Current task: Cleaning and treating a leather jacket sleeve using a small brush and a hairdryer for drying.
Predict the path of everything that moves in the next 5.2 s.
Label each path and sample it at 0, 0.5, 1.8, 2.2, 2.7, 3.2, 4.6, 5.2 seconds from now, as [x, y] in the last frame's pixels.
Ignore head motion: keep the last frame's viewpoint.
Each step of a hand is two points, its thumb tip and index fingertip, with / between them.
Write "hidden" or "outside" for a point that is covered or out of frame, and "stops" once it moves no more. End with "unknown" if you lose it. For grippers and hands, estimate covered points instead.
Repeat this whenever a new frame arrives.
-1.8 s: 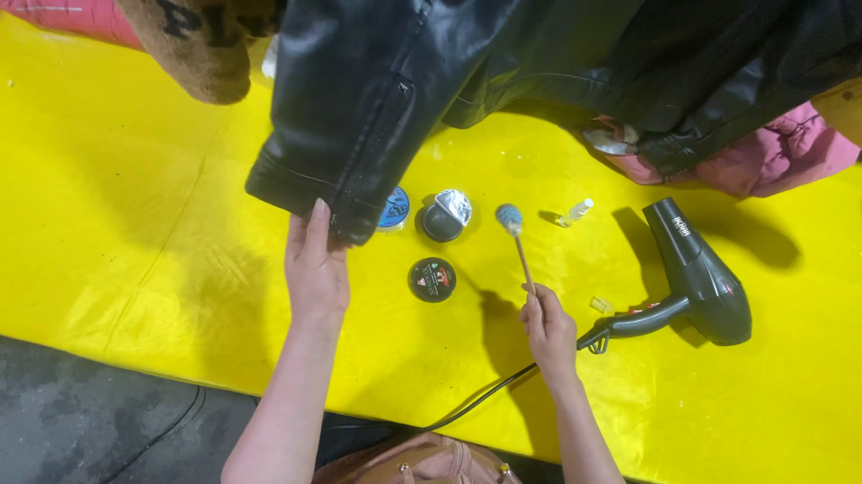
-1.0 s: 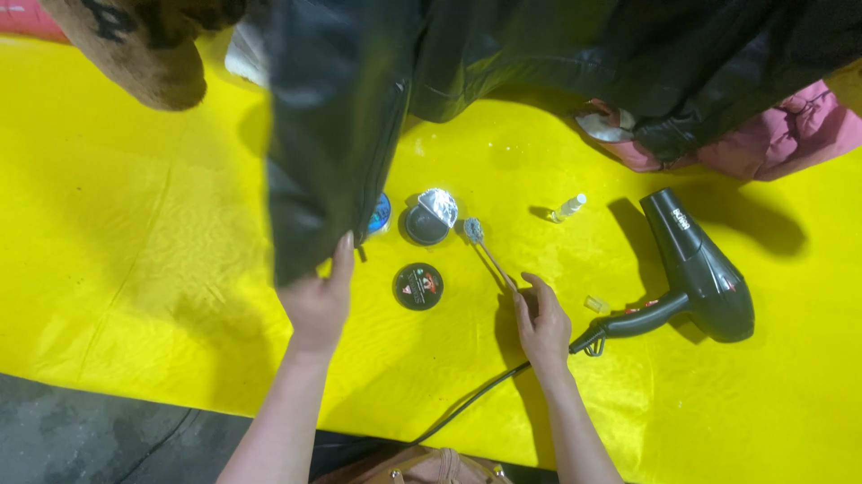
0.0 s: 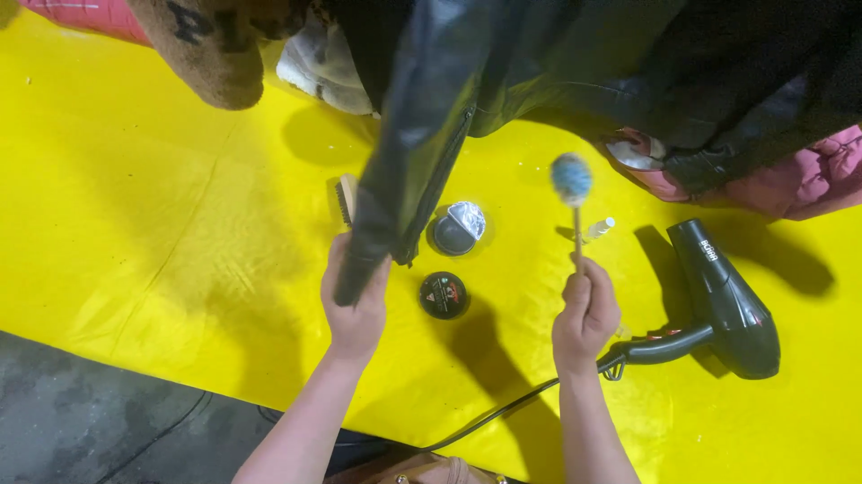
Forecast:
black leather jacket sleeve: [420, 134] [391, 119] [404, 119] [415, 112] [422, 114] [419, 100] [411, 103] [435, 105]
wooden-handled brush with blue tip: [576, 231] [497, 244] [527, 236] [438, 255] [494, 135] [438, 130] [504, 249] [509, 261]
left hand: [382, 255]/[383, 230] [339, 223]/[342, 216] [350, 229]/[348, 211] [338, 235]/[353, 216] [341, 238]/[367, 223] [338, 231]/[369, 224] [335, 229]/[364, 216] [350, 229]/[377, 217]
right hand: [581, 278]/[569, 259] [525, 271]/[520, 264] [552, 270]/[546, 262] [495, 264]/[487, 259] [523, 184]/[509, 173] [500, 160]/[485, 146] [517, 276]/[509, 264] [516, 284]/[505, 273]

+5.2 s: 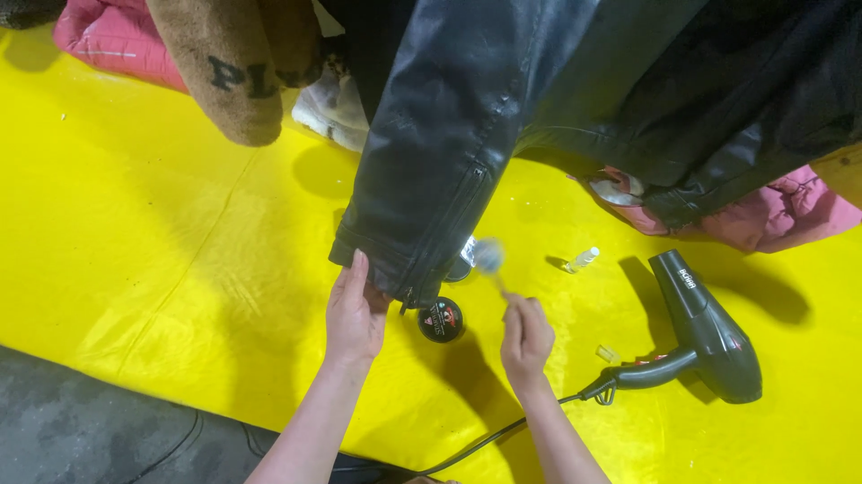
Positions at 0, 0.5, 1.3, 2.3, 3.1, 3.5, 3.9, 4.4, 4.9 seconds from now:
black leather jacket sleeve: [435, 145] [411, 140] [427, 130] [390, 88] [391, 93] [392, 87] [392, 92] [385, 97] [371, 132]
wooden-handled brush with blue tip: [502, 288] [529, 210] [502, 204] [446, 59] [459, 110] [494, 97] outside [541, 81] [530, 295]
left hand: [356, 252]/[381, 242] [383, 268]/[375, 243] [348, 282]/[345, 259] [347, 218]/[324, 200] [343, 225]/[320, 207] [344, 227]/[321, 211] [338, 225]/[319, 210] [338, 230]/[317, 212] [337, 233]/[309, 212]
right hand: [509, 309]/[498, 298] [529, 258]/[515, 247] [540, 227]/[526, 220] [509, 104]/[490, 88] [525, 134]/[508, 119] [553, 125]/[539, 110] [621, 36]/[621, 3] [576, 135]/[561, 121] [548, 330]/[546, 310]

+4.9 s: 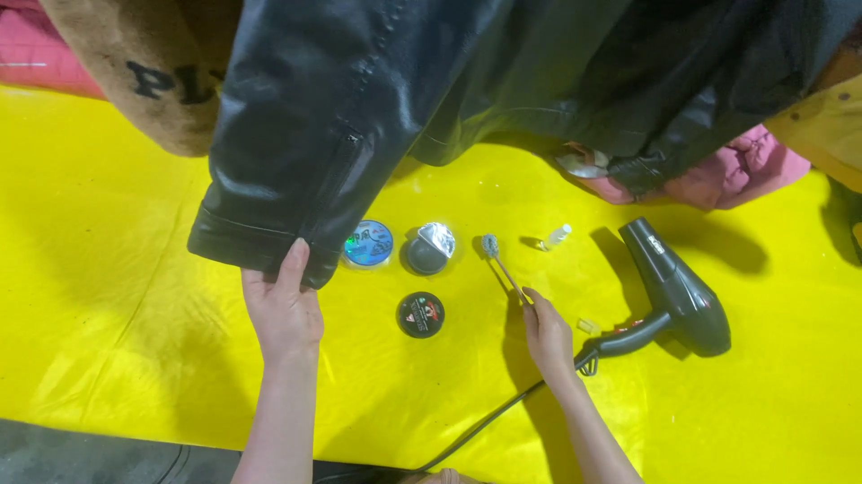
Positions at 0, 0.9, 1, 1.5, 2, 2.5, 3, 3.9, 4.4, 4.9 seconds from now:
black leather jacket sleeve: [323, 128] [322, 121] [336, 114] [349, 102] [346, 111] [319, 118] [321, 127] [358, 104] stops
wooden-handled brush with blue tip: [508, 274] [514, 288] [514, 288] [514, 288] [514, 288] [514, 288] [514, 288] [545, 228] [487, 75] [410, 123]
small clear spray bottle: [555, 238] [529, 259] [533, 243] outside outside [544, 210] [544, 230] [530, 239] stops
left hand: [299, 241]/[266, 221] [300, 243]/[268, 226] [302, 243]/[270, 225] [314, 254]/[293, 236] [318, 253]/[289, 232] [302, 245]/[267, 224] [302, 246]/[270, 225] [332, 248]/[306, 228] stops
right hand: [528, 307]/[525, 288] [535, 256]/[536, 218] [538, 240]/[542, 196] outside outside [535, 210]/[540, 198] [527, 240]/[561, 207] [557, 255]/[555, 246] [523, 125]/[513, 105] [489, 127]/[471, 117]

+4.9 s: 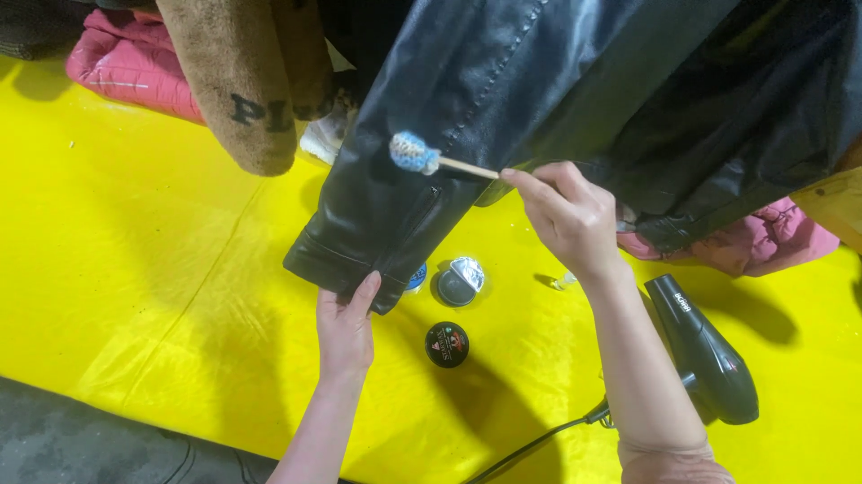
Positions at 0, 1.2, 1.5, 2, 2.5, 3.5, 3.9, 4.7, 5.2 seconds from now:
wooden-handled brush with blue tip: [465, 167] [458, 176] [600, 76] [606, 75] [605, 58] [490, 105] [523, 112] [496, 199] [597, 104]
right hand: [534, 176]/[519, 167] [528, 194]/[506, 175] [604, 149]/[600, 114] [618, 139]/[617, 100] [607, 128]/[606, 87] [536, 167]/[515, 141] [554, 173]/[541, 150] [549, 219]/[535, 203] [592, 175]/[589, 144]

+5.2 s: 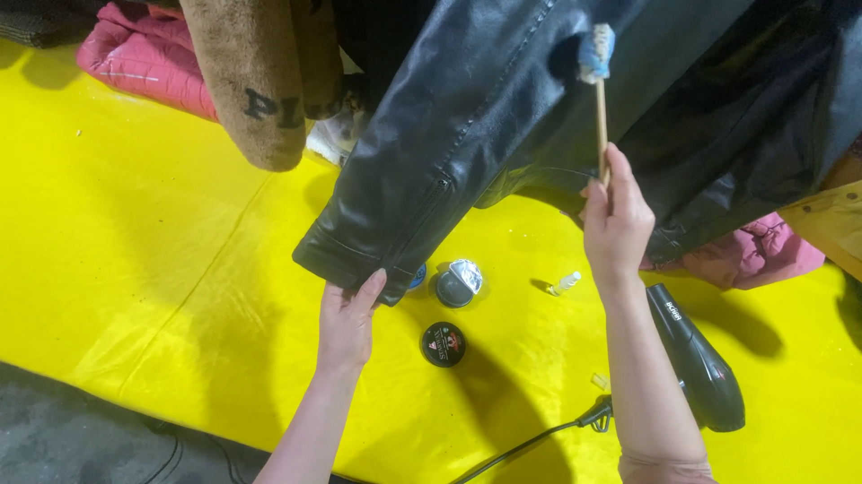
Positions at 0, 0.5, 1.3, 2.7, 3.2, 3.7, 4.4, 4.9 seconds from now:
black leather jacket sleeve: [428, 141] [419, 147] [417, 164] [424, 153] stops
wooden-handled brush with blue tip: [601, 114] [519, 161] [524, 325] stops
black hairdryer: [699, 360] [699, 360] [699, 360] [701, 389] [607, 358] [720, 225] [746, 166] [737, 261]
right hand: [592, 183]/[590, 154] [555, 208]/[550, 182] [650, 396]/[681, 398] [616, 397]/[603, 399] [558, 349]/[551, 368] [613, 269]/[605, 289] [652, 250]/[666, 242] [634, 315]/[629, 318]

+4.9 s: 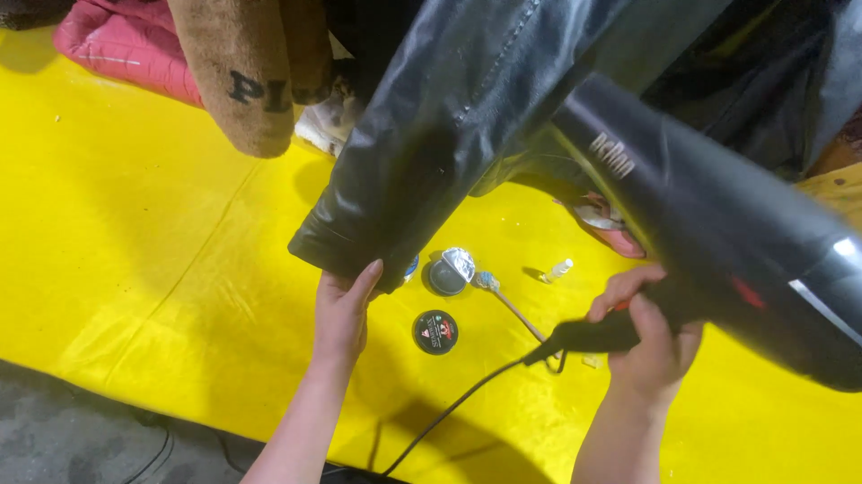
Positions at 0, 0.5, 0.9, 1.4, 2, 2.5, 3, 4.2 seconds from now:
black leather jacket sleeve: [418, 134] [416, 135] [415, 134] [424, 129] [426, 144] [410, 158] [399, 172] [405, 177]
black hairdryer: [727, 242] [654, 317] [716, 297] [709, 219] [723, 300] [682, 336] [672, 343] [672, 343]
left hand: [378, 258]/[364, 239] [373, 257]/[360, 237] [373, 265]/[365, 248] [381, 269]/[370, 249] [390, 269]/[388, 255] [380, 267]/[376, 248] stops
right hand: [625, 300]/[620, 304] [586, 356]/[585, 369] [612, 337]/[608, 345] [622, 275]/[620, 279] [647, 322]/[653, 323] [659, 353]/[651, 356] [699, 392]/[735, 413] [528, 341]/[532, 326]

